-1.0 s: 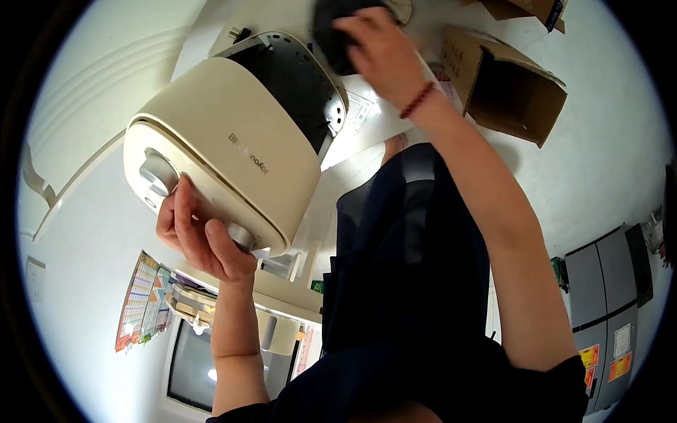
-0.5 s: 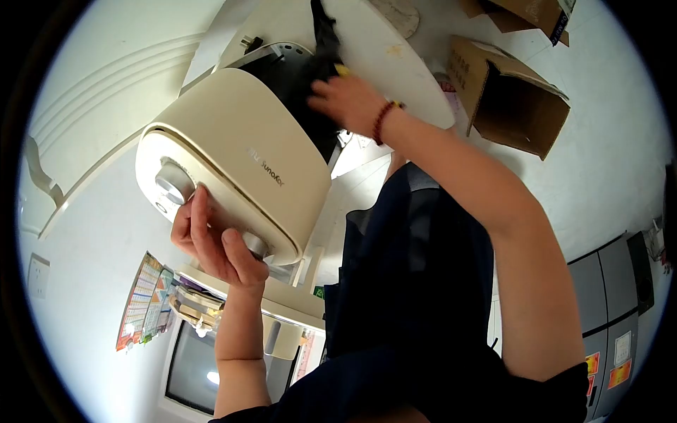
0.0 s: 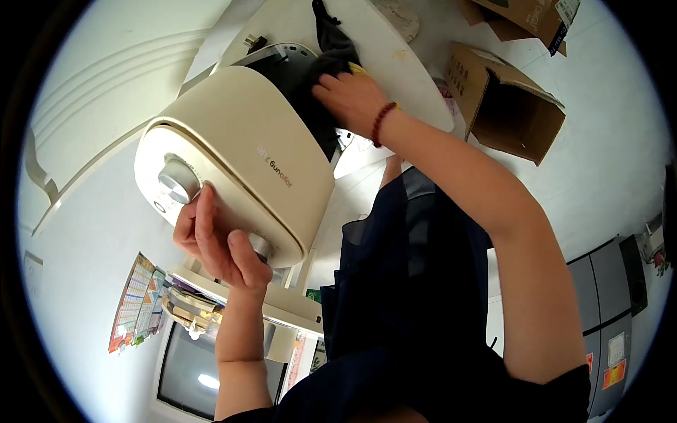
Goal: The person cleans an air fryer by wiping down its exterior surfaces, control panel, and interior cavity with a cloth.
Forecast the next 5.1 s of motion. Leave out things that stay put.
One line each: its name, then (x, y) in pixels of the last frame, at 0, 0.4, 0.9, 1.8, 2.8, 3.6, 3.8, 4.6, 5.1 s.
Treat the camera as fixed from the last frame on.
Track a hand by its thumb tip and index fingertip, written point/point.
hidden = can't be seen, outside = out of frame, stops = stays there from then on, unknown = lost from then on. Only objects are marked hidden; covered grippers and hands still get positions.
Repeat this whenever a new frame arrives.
cream air fryer: (239, 157) (238, 157) (207, 184) (257, 145) (255, 149) (265, 144) (258, 154) (273, 307) (322, 397)
dark gray cleaning cloth: (330, 57) (324, 51) (312, 59) hidden (318, 239) (356, 216) (353, 231) outside hidden
left hand: (229, 232)/(203, 187) (227, 233)/(200, 189) (217, 253)/(195, 205) (179, 243)/(193, 198) (220, 139)/(236, 130) (235, 141)/(228, 137) (227, 145)/(222, 142) (249, 214)/(244, 207) (317, 307)/(313, 301)
right hand: (326, 96)/(319, 90) (324, 92)/(316, 86) (319, 55)/(323, 46) (325, 65)/(331, 66) (239, 215)/(295, 122) (285, 184)/(323, 104) (289, 208)/(317, 111) outside outside

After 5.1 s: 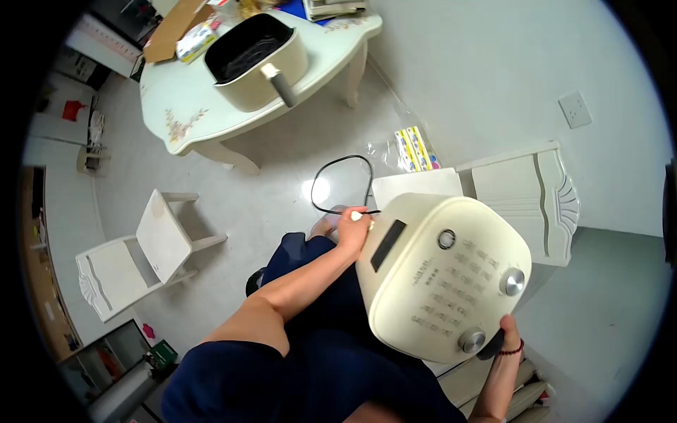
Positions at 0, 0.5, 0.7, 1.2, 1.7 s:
cream air fryer: (440, 275) (375, 265) (239, 229) (141, 133) (154, 106)
dark gray cleaning cloth: (492, 345) (495, 325) (363, 286) (194, 116) (191, 87)
left hand: (368, 216)/(367, 210) (265, 240)/(258, 235) (197, 225)/(193, 222) (143, 174)/(141, 171) (152, 141)/(152, 138)
right hand: (506, 320)/(487, 291) (487, 303)/(447, 254) (291, 245)/(283, 190) (133, 81)/(148, 114) (150, 66)/(163, 81)

